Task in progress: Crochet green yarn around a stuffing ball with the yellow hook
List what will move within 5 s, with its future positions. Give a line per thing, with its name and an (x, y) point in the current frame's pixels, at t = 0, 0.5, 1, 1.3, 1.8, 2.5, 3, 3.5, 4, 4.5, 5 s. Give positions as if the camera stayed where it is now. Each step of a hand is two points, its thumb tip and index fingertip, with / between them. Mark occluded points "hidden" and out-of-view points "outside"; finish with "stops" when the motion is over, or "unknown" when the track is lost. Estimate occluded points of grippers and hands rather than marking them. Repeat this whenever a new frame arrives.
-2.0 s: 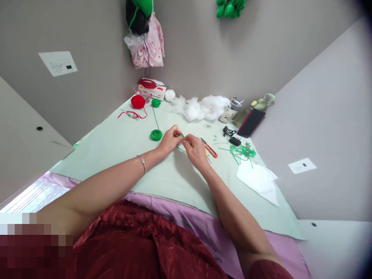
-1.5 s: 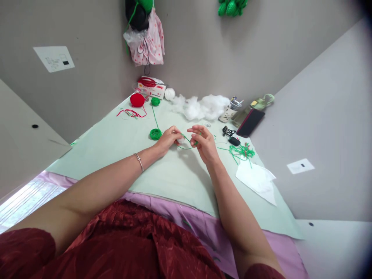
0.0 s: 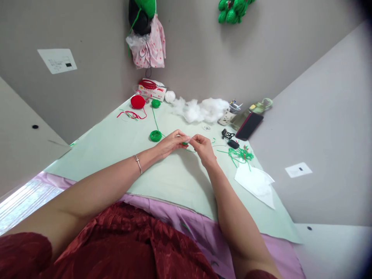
right hand: (188, 139)/(192, 145) (187, 138)/(188, 145) (189, 138)/(192, 144) (184, 143)/(185, 147) (187, 138)/(191, 143) (187, 140)/(191, 145) (185, 142)/(186, 148) (185, 138)/(189, 145) (185, 144)/(185, 149) (187, 140)/(188, 145) (185, 141)/(186, 146)

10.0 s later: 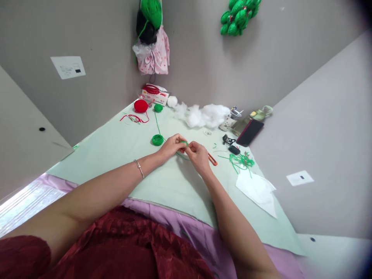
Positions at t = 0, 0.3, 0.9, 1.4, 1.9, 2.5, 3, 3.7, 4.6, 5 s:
small green crocheted ball with trailing yarn: (184, 144) (186, 144) (183, 143) (183, 140) (175, 126) (181, 135) (182, 138) stops
yellow crochet hook: (207, 160) (207, 160) (207, 160) (207, 160) (204, 156) (200, 151) (192, 156) (199, 158) (198, 162) (202, 162)
left hand: (188, 140)/(189, 139) (188, 141)/(189, 140) (188, 141)/(188, 139) (187, 138)/(187, 136) (179, 130)/(174, 125) (186, 138)/(186, 133) (186, 142)/(188, 137) (185, 144)/(189, 140) (185, 143)/(187, 140) (183, 142)/(184, 138)
right hand: (186, 148)/(188, 153) (187, 145)/(190, 152) (184, 148)/(187, 153) (185, 147)/(184, 151) (185, 148)/(184, 151) (200, 152)/(199, 152) (189, 147)/(185, 150) (191, 147)/(189, 151) (186, 148)/(185, 151) (187, 152)/(182, 155)

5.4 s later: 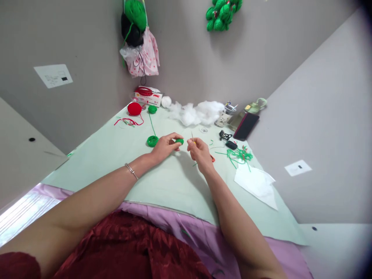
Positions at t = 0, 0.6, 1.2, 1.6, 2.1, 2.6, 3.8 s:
yellow crochet hook: (194, 153) (193, 153) (192, 157) (197, 158) (189, 161) (190, 157) (190, 153)
left hand: (182, 144)/(183, 141) (182, 143)/(180, 140) (181, 143)/(178, 140) (183, 145)/(180, 144) (182, 142)/(181, 139) (179, 137)/(180, 134) (180, 139)/(180, 135)
right hand: (186, 140)/(187, 144) (190, 139)/(185, 144) (185, 149)/(180, 153) (186, 146)/(182, 152) (181, 147)/(180, 152) (183, 144)/(178, 149) (185, 145)/(179, 148)

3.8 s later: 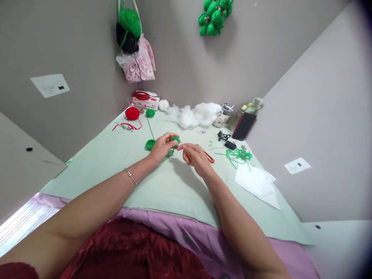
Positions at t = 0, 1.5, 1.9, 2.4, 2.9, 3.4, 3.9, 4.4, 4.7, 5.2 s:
small green crocheted ball with trailing yarn: (176, 141) (171, 136) (179, 141) (179, 142) (180, 145) (172, 142) (160, 130) (171, 135) (177, 142) (176, 141)
left hand: (179, 142)/(179, 138) (175, 137)/(172, 133) (182, 141)/(179, 137) (183, 143)/(182, 139) (184, 145)/(183, 144) (178, 139)/(178, 139) (163, 125)/(164, 123) (174, 135)/(174, 132) (180, 143)/(182, 141) (180, 142)/(180, 139)
right hand: (184, 148)/(178, 151) (173, 157)/(169, 165) (181, 148)/(180, 144) (188, 141)/(189, 144) (184, 148)/(184, 154) (177, 150)/(174, 153) (173, 167)/(168, 175) (176, 149)/(177, 152) (182, 144)/(183, 147) (181, 147)/(183, 152)

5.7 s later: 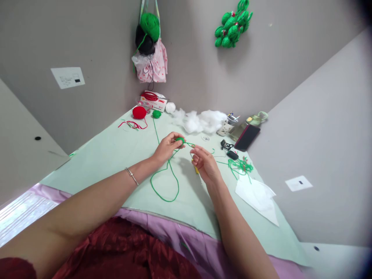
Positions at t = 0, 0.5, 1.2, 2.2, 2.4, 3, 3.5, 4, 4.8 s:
small green crocheted ball with trailing yarn: (180, 141) (181, 143) (182, 142) (183, 143) (186, 139) (180, 170) (173, 170) (169, 172) (171, 175)
yellow crochet hook: (196, 169) hidden hidden (194, 160) (199, 155) (217, 166) (212, 175) (211, 181) (211, 180)
left hand: (183, 142)/(183, 140) (185, 144)/(184, 141) (185, 143)/(184, 141) (188, 143)/(184, 140) (189, 137)/(187, 136) (185, 166)/(184, 167) (178, 168)/(177, 167) (173, 168)/(175, 170) (175, 169)/(177, 173)
right hand: (194, 148)/(192, 146) (182, 153)/(182, 154) (174, 159)/(171, 165) (194, 163)/(196, 164) (197, 152)/(197, 155) (222, 162)/(222, 164) (208, 172)/(201, 172) (199, 176)/(197, 175) (200, 177)/(197, 176)

